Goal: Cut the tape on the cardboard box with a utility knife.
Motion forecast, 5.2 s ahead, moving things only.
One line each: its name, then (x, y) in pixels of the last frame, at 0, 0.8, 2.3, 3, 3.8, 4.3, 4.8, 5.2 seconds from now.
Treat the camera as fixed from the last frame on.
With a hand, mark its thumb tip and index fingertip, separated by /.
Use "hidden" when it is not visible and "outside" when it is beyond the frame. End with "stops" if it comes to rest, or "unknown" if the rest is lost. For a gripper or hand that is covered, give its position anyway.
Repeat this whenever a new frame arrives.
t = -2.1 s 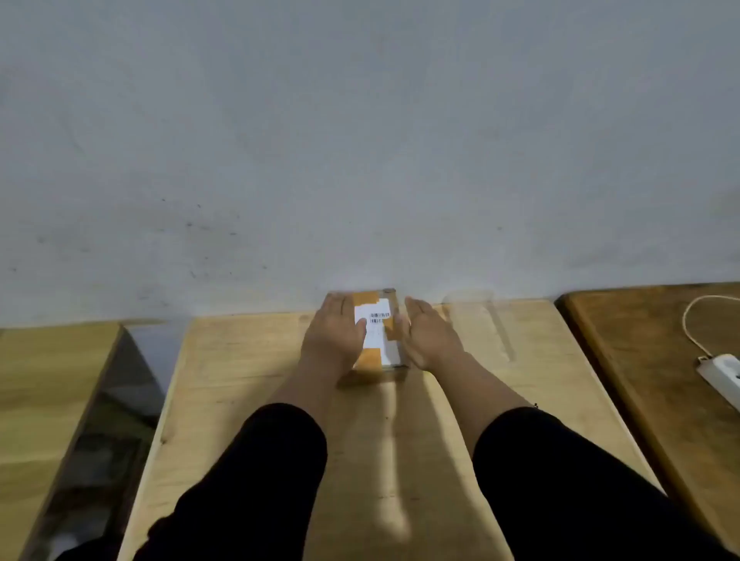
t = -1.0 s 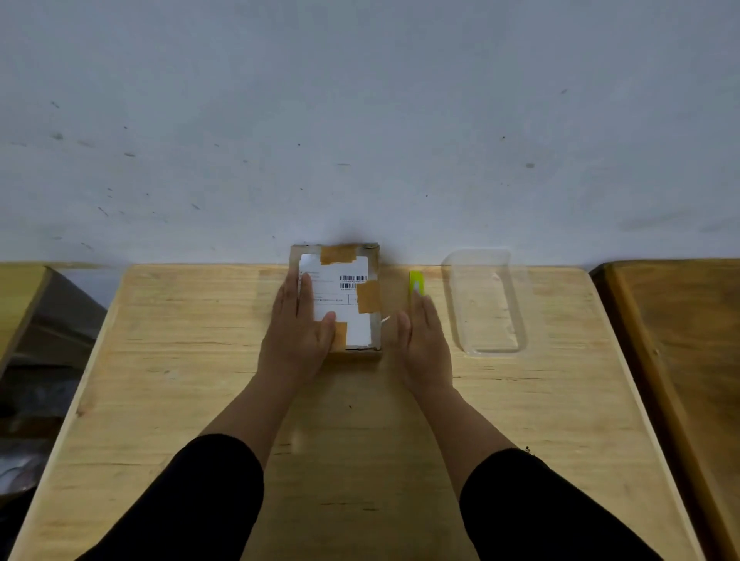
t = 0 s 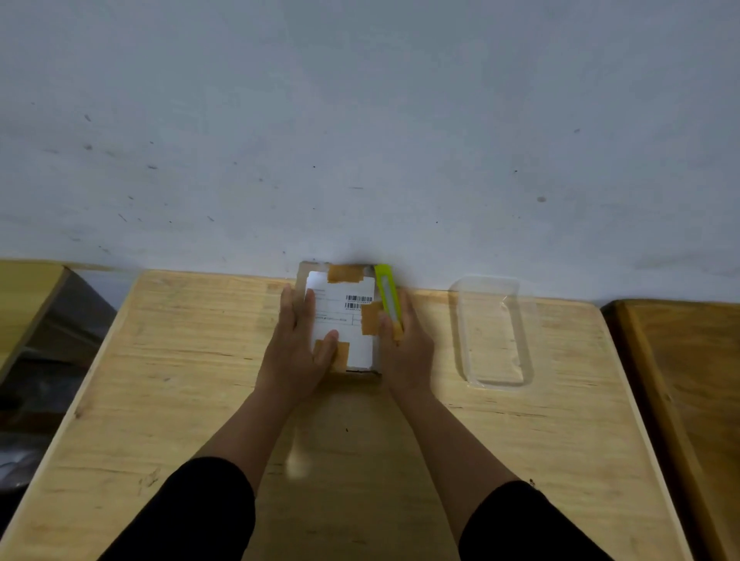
cardboard box: (342, 319) (320, 394) (307, 486) (319, 481) (317, 480) (316, 480) (311, 480) (305, 490)
yellow-green utility knife: (390, 301) (366, 372) (364, 467) (349, 383) (345, 377) (370, 379) (409, 431) (395, 517)
left hand: (335, 329)/(304, 285) (312, 404)/(271, 348) (271, 480)/(252, 428) (282, 439)/(259, 391) (285, 437)/(261, 392) (285, 435)/(261, 391) (281, 452)/(263, 401) (275, 484)/(259, 427)
right hand: (383, 310)/(403, 285) (357, 384)/(368, 364) (362, 491)/(368, 465) (366, 381)/(347, 371) (357, 372)/(339, 361) (385, 374)/(367, 361) (419, 453)/(406, 426) (407, 554)/(406, 508)

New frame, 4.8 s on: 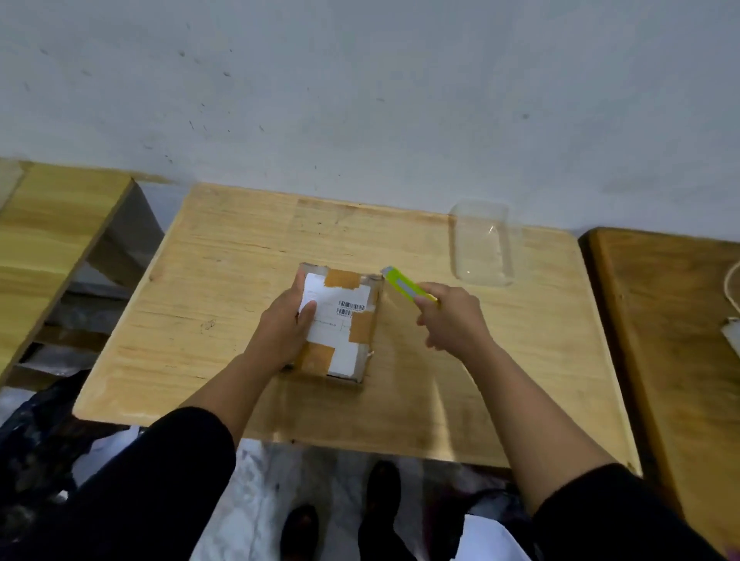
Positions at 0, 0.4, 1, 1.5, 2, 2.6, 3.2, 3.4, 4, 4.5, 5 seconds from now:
yellow-green utility knife: (410, 289) (398, 343) (392, 336) (389, 338) (386, 365) (339, 373) (336, 371) (348, 374) (365, 352) (367, 355) (356, 361)
left hand: (313, 298)/(300, 263) (309, 317)/(298, 278) (308, 319)/(295, 278) (308, 318)/(294, 278) (306, 316)/(291, 280) (289, 319)/(292, 289) stops
right hand: (417, 298)/(409, 286) (404, 358)/(406, 338) (399, 349)/(402, 330) (395, 353)/(398, 332) (392, 382)/(392, 355) (359, 379)/(338, 351) (361, 374)/(341, 353) (382, 376)/(348, 351) (364, 366)/(369, 346) (364, 386)/(371, 344) (363, 390)/(371, 360)

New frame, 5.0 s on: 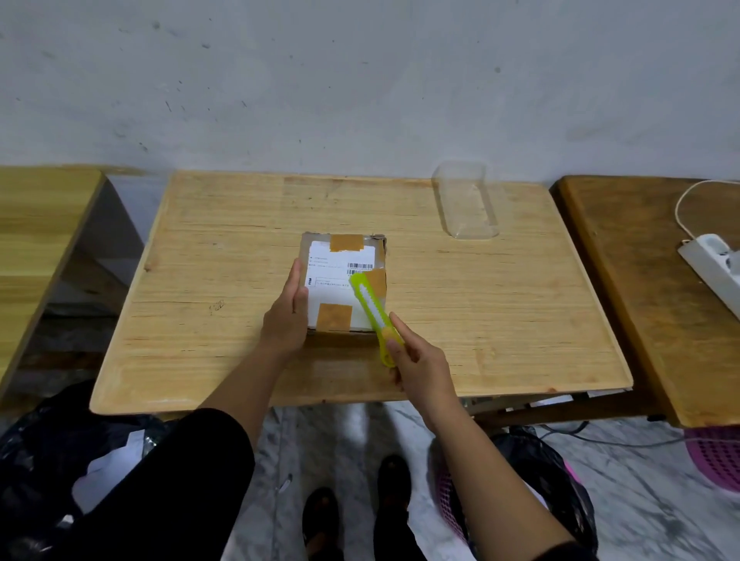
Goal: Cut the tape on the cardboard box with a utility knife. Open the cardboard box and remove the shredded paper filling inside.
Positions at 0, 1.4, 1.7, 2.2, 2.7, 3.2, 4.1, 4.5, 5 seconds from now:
cardboard box: (343, 286) (339, 288) (344, 264) (348, 258) (346, 260) (346, 257) (346, 244) (345, 235) (345, 235)
yellow-green utility knife: (375, 315) (419, 203) stops
bunch of white shredded paper: hidden hidden hidden hidden hidden (333, 241) (333, 241) (348, 232) (348, 247)
left hand: (304, 283)/(298, 256) (336, 325)/(290, 281) (307, 279)/(274, 252) (331, 272)/(292, 236) (338, 296)/(287, 236) (332, 284)/(288, 238) (336, 281)/(293, 232) (343, 283)/(339, 218) (351, 284)/(340, 236)
right hand: (388, 337)/(390, 311) (381, 240)/(367, 229) (399, 250)/(396, 232) (387, 286)/(398, 265) (388, 291)/(388, 284) (391, 273)/(387, 270) (376, 232)/(387, 208) (359, 285)/(352, 223) (344, 282)/(347, 226)

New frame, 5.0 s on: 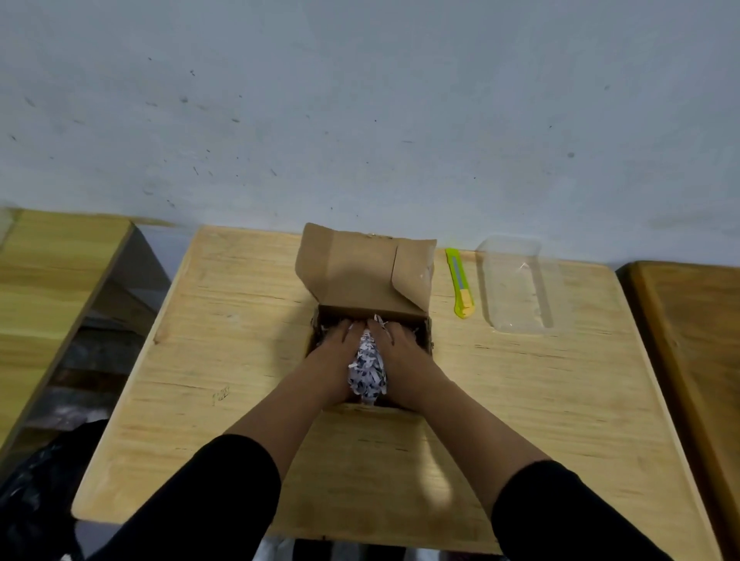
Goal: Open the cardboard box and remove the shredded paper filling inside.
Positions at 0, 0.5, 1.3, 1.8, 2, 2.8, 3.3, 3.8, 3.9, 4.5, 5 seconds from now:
bunch of white shredded paper: (368, 365) (368, 364) (391, 353) (565, 405) (560, 417) (527, 413) (532, 395) stops
left hand: (371, 378)/(365, 318) (365, 361)/(372, 331) (397, 359)/(398, 315) (591, 424)/(562, 372) (564, 439)/(543, 384) (524, 444)/(516, 356) (446, 377)/(429, 326) (345, 385)/(326, 319) (348, 379)/(321, 311) (342, 363)/(312, 307) (346, 362)/(316, 308)
right hand: (363, 381)/(372, 313) (371, 370)/(371, 329) (390, 356)/(391, 316) (547, 415)/(550, 372) (553, 427)/(550, 387) (548, 421)/(542, 363) (504, 377)/(504, 344) (400, 404)/(397, 353) (405, 400)/(396, 348) (390, 375)/(358, 335) (353, 347)/(348, 345)

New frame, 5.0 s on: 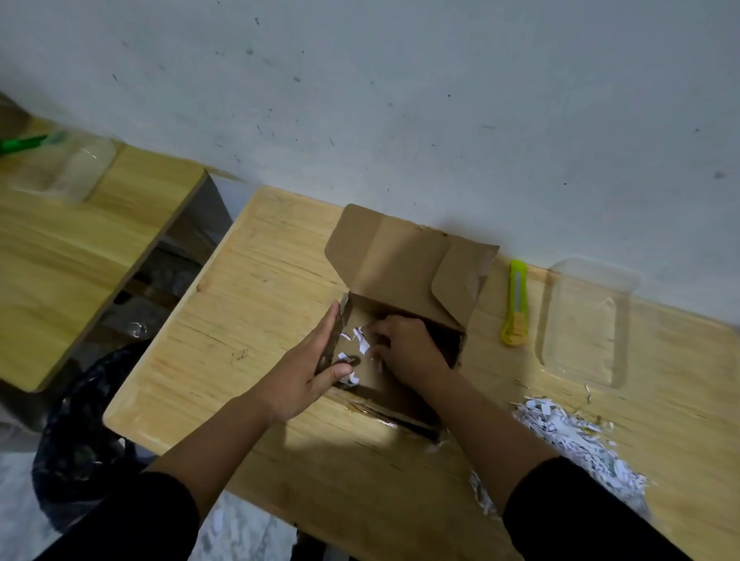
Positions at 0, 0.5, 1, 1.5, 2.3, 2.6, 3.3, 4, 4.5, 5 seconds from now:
bunch of white shredded paper: (572, 451) (572, 451) (572, 451) (572, 451) (572, 451) (572, 451) (572, 451) (572, 451) (550, 472) (575, 494)
small pinch of paper scraps: (354, 353) (353, 350) (347, 352) (349, 339) (349, 345) (347, 342) (383, 348) (522, 465) hidden hidden
left hand: (356, 363)/(340, 297) (344, 345)/(337, 298) (332, 341)/(334, 300) (335, 341)/(335, 301) (333, 342)/(333, 301) (334, 342)/(333, 300) (333, 343)/(332, 303) (441, 412)/(464, 375) (550, 489)/(569, 446) (530, 424)/(528, 416)
right hand: (373, 346)/(370, 341) (359, 373)/(358, 329) (338, 365)/(346, 321) (338, 344)/(346, 334) (334, 362)/(346, 334) (337, 345)/(340, 334) (381, 332)/(379, 328) (520, 460)/(525, 418) (581, 507)/(568, 477) (688, 499)/(672, 488)

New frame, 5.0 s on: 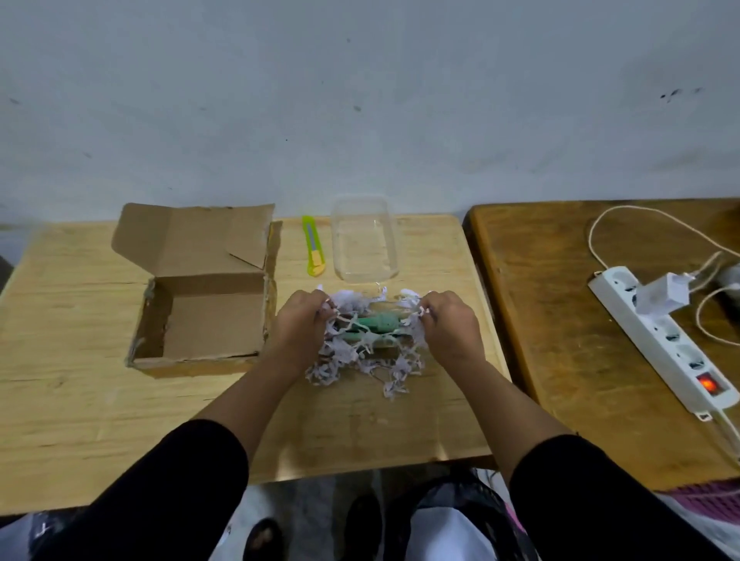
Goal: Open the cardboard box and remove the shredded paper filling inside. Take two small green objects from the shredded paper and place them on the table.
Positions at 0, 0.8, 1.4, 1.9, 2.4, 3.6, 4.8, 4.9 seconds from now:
small green packaged object: (377, 322) (373, 323) (374, 320) (382, 311) (423, 251) stops
small green packaged object: (368, 338) (368, 338) (368, 338) (368, 338) (368, 338) (369, 341) (397, 313) (410, 300)
left hand: (327, 313)/(326, 310) (334, 331)/(342, 316) (342, 318)/(351, 306) (326, 322)/(337, 305) (341, 319)/(346, 308) (362, 357)/(361, 331) (355, 353)/(355, 329) (357, 351)/(356, 328)
right hand: (428, 312)/(423, 312) (405, 321)/(401, 313) (394, 330)/(390, 302) (400, 328)/(402, 301) (422, 274)/(438, 267) (379, 354)/(382, 334) (416, 330)/(422, 304) (424, 318)/(435, 293)

